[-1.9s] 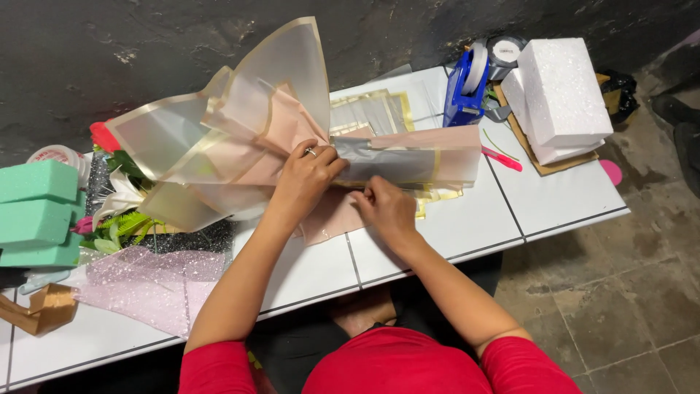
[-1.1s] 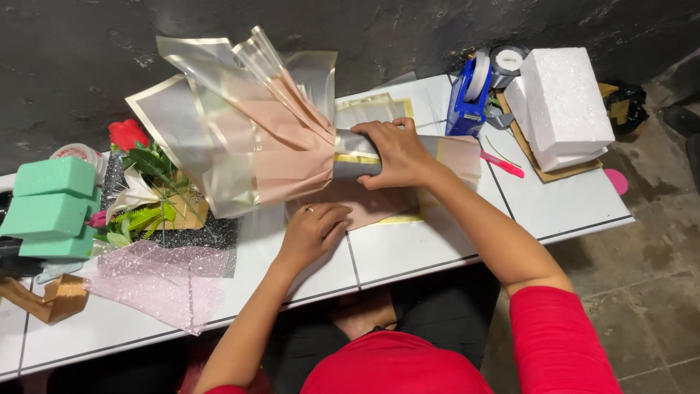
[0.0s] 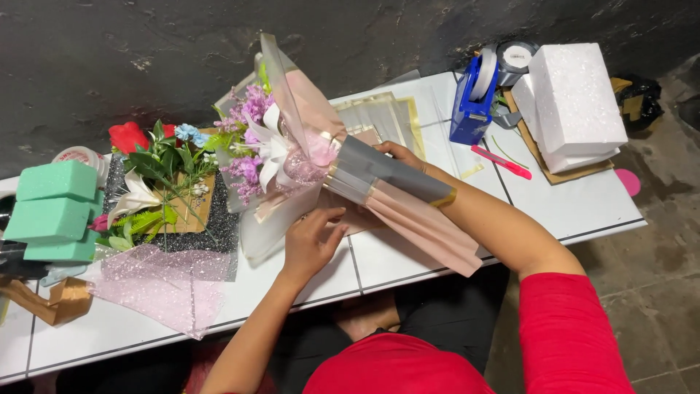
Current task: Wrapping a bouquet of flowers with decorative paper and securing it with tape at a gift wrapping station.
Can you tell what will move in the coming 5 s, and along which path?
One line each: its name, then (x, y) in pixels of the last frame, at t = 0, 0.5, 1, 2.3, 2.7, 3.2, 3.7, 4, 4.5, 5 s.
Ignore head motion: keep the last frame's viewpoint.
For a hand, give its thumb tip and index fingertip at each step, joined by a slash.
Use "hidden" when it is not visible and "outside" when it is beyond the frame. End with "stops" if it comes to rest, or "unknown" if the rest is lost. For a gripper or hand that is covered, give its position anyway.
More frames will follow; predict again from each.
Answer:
wrapped flower bouquet: (328, 162) (334, 181) (327, 208) (331, 199) (329, 195) (330, 196) (334, 199) (333, 214) (333, 208) (336, 206)
left hand: (345, 225)/(344, 212) (343, 218)/(340, 208) (338, 236)/(340, 230) (371, 219)/(353, 193) (367, 202)/(349, 175) (329, 171)/(335, 167) (312, 109)/(315, 113) (303, 117)/(301, 119) (301, 117)/(289, 124) (302, 83)/(295, 84)
right hand: (380, 139)/(376, 148) (361, 176)/(363, 172) (358, 212)/(360, 198) (328, 176)/(335, 140) (350, 155)/(350, 132) (367, 220)/(351, 162) (348, 235)/(338, 181) (351, 244)/(336, 192) (348, 239)/(342, 192) (345, 233)/(343, 183)

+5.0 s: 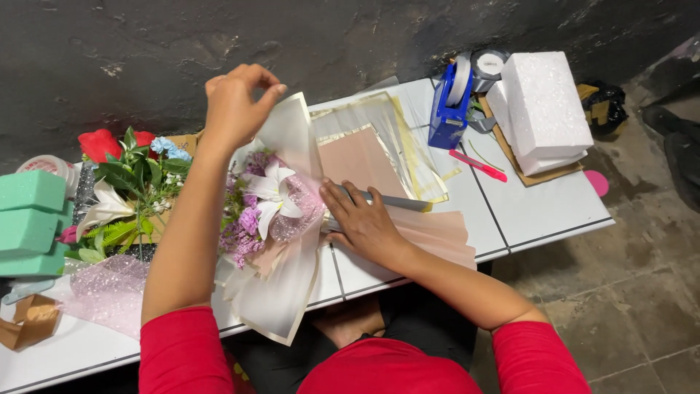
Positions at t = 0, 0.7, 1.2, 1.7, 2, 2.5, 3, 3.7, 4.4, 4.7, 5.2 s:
wrapped flower bouquet: (317, 208) (314, 206) (311, 212) (304, 218) stops
pink and translucent gold-edged wrapping sheet: (360, 156) (354, 151) (354, 134) (376, 112) (361, 124) (366, 128) (397, 102) (386, 178) (378, 178) (383, 169) (343, 132)
pink and translucent gold-edged wrapping sheet: hidden hidden hidden (299, 99) (306, 116) (311, 120) (314, 126) (331, 130) stops
left hand: (280, 88)/(273, 90) (329, 239)/(354, 183) (323, 231)/(348, 192) (324, 165)/(323, 151) (322, 174)/(317, 158) (312, 172)/(329, 158) (324, 179)/(326, 170) (317, 198)/(317, 185) (331, 215)/(333, 201) (330, 198)/(348, 173) (305, 180)/(300, 147)
right hand: (328, 236)/(324, 186) (384, 165)/(409, 134) (390, 134)/(399, 124) (436, 114)/(448, 97) (404, 142)/(423, 114) (408, 143)/(425, 123) (446, 120)/(460, 106) (412, 207)/(440, 187) (447, 193)/(468, 173) (439, 146)/(439, 132) (381, 150)/(384, 138)

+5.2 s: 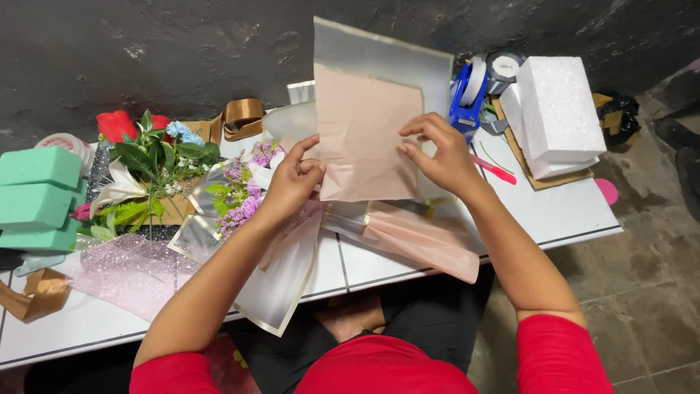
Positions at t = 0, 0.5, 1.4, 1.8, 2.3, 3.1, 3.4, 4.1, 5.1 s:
pink and translucent gold-edged wrapping sheet: (374, 123) (369, 172) (403, 180) (427, 132) (401, 132) (412, 157) (415, 163) (407, 172) (407, 175)
left hand: (320, 172)/(316, 139) (314, 185)/(323, 155) (382, 314)/(407, 290) (355, 147)/(361, 107) (362, 124)/(371, 108) (310, 126)/(333, 136) (349, 138)/(352, 127) (368, 173)/(373, 172) (329, 178)/(325, 175)
right hand: (398, 147)/(402, 135) (434, 198)/(445, 193) (432, 189)/(432, 169) (458, 172)/(462, 127) (447, 173)/(440, 135) (491, 153)/(499, 163) (494, 156)/(495, 167) (394, 186)/(395, 172) (373, 204)/(351, 193)

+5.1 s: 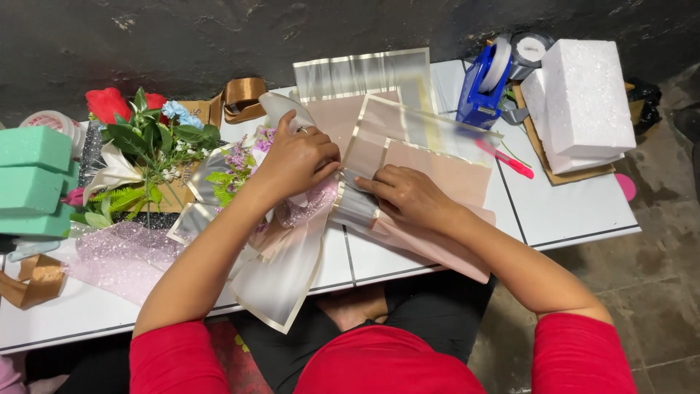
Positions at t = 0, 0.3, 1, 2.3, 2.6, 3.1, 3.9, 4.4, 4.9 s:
pink and translucent gold-edged wrapping sheet: (418, 164) (416, 164) (420, 169) (421, 162) (421, 162) (420, 162) (415, 160) (404, 156) (409, 155)
left hand: (336, 165)/(331, 161) (338, 162)/(329, 161) (352, 178)/(352, 172) (360, 220)/(355, 196) (360, 221)/(358, 195) (355, 209)/(359, 195) (351, 202)/(358, 193) (344, 195)/(352, 187) (344, 191)/(353, 182)
right hand: (380, 193)/(358, 181) (382, 201)/(359, 187) (378, 210)/(353, 195) (393, 211)/(384, 204) (394, 213)/(384, 207) (388, 217)/(382, 203) (399, 195)/(389, 178) (437, 161)/(433, 155) (492, 101)/(493, 104)

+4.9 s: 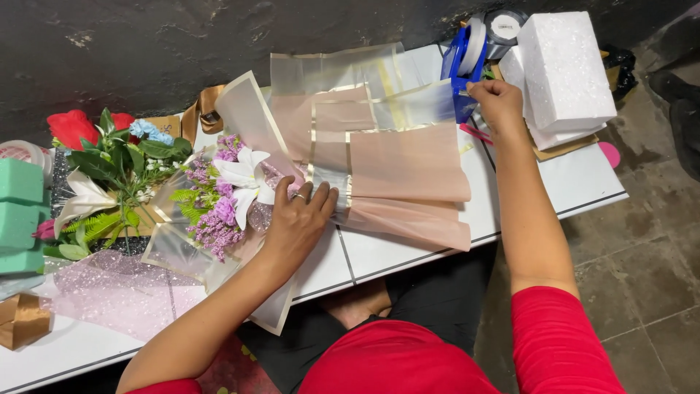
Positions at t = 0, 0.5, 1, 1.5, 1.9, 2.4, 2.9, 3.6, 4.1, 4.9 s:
piece of clear tape: (466, 91) (467, 95) (394, 174) (350, 191) (348, 192) (345, 198) (347, 200) hidden hidden hidden
left hand: (324, 200)/(332, 190) (325, 201)/(332, 190) (324, 202)/(332, 192) (324, 201)/(332, 190) (326, 201)/(333, 190) (327, 201)/(333, 190) (328, 203)/(335, 191) (328, 174)/(329, 170) (318, 183)/(319, 179) (321, 181)/(320, 176)
right hand: (471, 86)/(472, 89) (470, 101)/(468, 110) (398, 176)/(396, 152) (356, 192)/(351, 185) (355, 192)/(350, 189) (355, 200)/(345, 197) (356, 201)/(353, 198) (365, 196)/(363, 186) (371, 194)/(371, 178) (419, 185)/(427, 168)

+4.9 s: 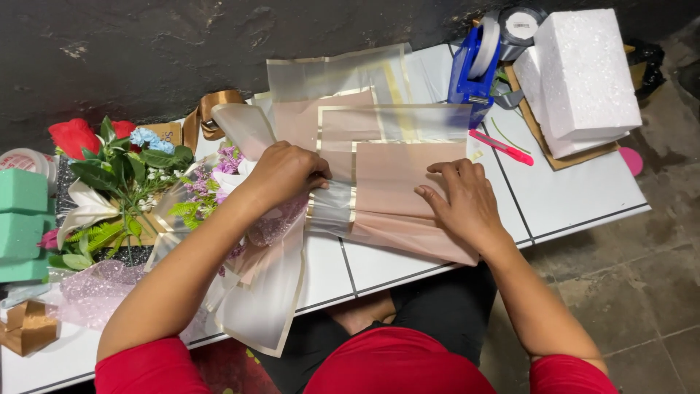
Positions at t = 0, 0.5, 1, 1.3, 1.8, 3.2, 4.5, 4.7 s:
left hand: (323, 185)/(322, 181) (318, 182)/(321, 179) (317, 170)/(316, 181) (315, 173)/(320, 180) (315, 177)/(327, 176) (317, 189)/(320, 177) stops
right hand: (422, 190)/(431, 173) (455, 192)/(464, 180) (447, 201)/(451, 192) (450, 201)/(456, 199) (350, 195)/(353, 181) (361, 193)/(357, 190) (362, 201)/(361, 195) (365, 198)/(363, 194)

